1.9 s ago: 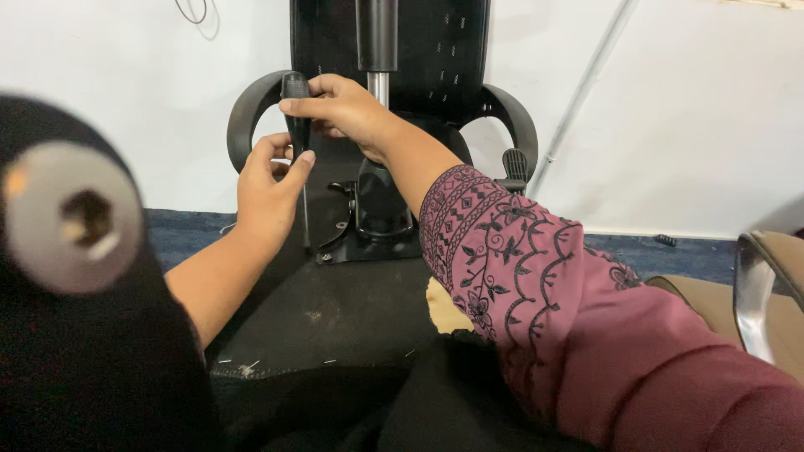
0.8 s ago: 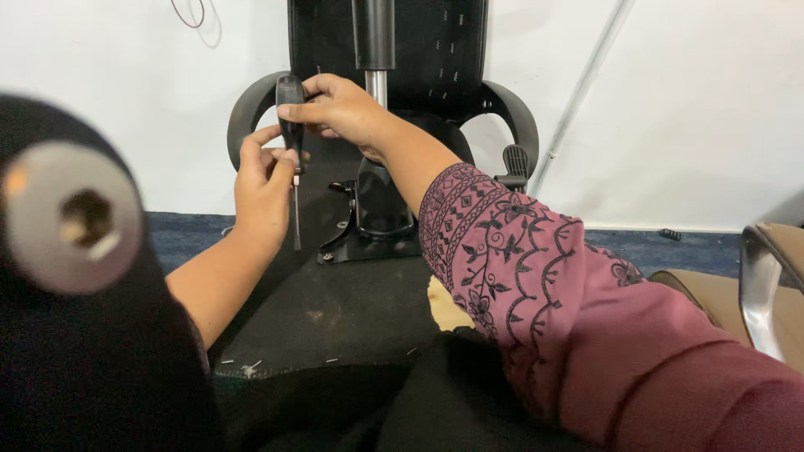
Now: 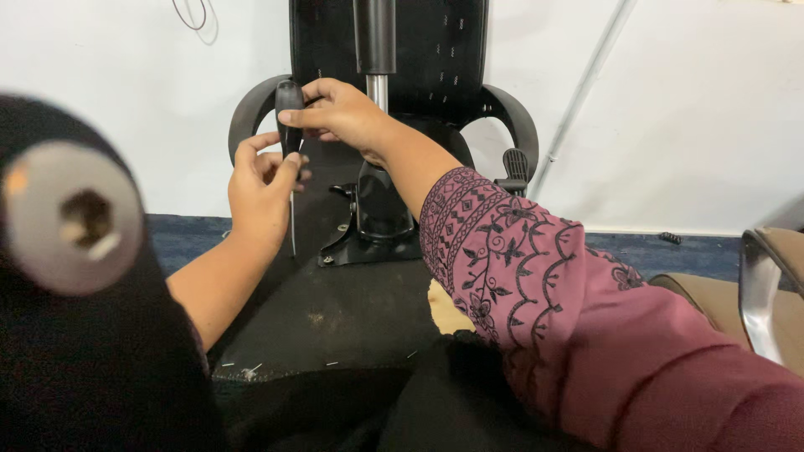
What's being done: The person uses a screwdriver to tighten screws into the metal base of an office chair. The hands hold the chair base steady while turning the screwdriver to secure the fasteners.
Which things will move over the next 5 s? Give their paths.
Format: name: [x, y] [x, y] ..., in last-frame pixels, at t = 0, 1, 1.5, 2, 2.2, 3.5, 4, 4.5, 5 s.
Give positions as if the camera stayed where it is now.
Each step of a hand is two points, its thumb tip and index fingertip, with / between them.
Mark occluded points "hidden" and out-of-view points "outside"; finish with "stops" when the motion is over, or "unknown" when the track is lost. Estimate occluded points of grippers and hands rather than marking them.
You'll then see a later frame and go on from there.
black-handled screwdriver: [291, 152] [302, 150] stops
left hand: [295, 158]/[282, 141] [309, 157]/[286, 128] [323, 172]/[292, 143] [316, 165]/[296, 136] [307, 161]/[291, 142] [321, 168]/[309, 141] [315, 166]/[311, 156] [312, 164]/[302, 144] [311, 165]/[301, 145]
right hand: [283, 117]/[294, 105] [280, 119]/[284, 95] [279, 113]/[284, 98] [297, 100]/[283, 101] [293, 101]/[288, 96] [286, 104]/[301, 95] [290, 112]/[292, 108] [288, 115]/[282, 98] [289, 119]/[281, 101]

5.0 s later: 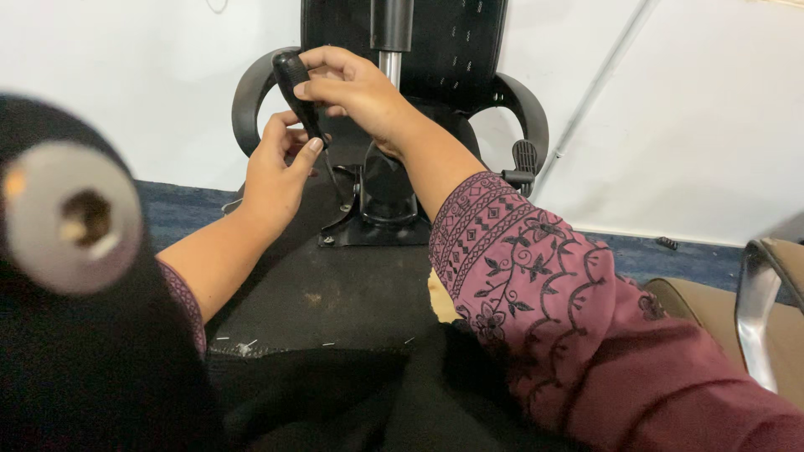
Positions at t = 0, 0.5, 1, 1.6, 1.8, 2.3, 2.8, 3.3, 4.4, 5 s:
left hand: [319, 142]/[309, 119] [325, 147]/[310, 122] [332, 156]/[321, 137] [326, 148]/[320, 144] [324, 147]/[321, 143] [327, 145]/[329, 131] [336, 146]/[325, 135] [337, 148]/[317, 139] [321, 128]/[323, 144] [319, 133]/[321, 147]
right hand: [300, 91]/[291, 70] [296, 92]/[294, 69] [290, 95]/[309, 72] [288, 91]/[300, 84] [296, 83]/[300, 80] [290, 81]/[294, 72] [307, 64]/[303, 79] [321, 61]/[305, 65] [296, 77]/[295, 61] [306, 75]/[308, 56]

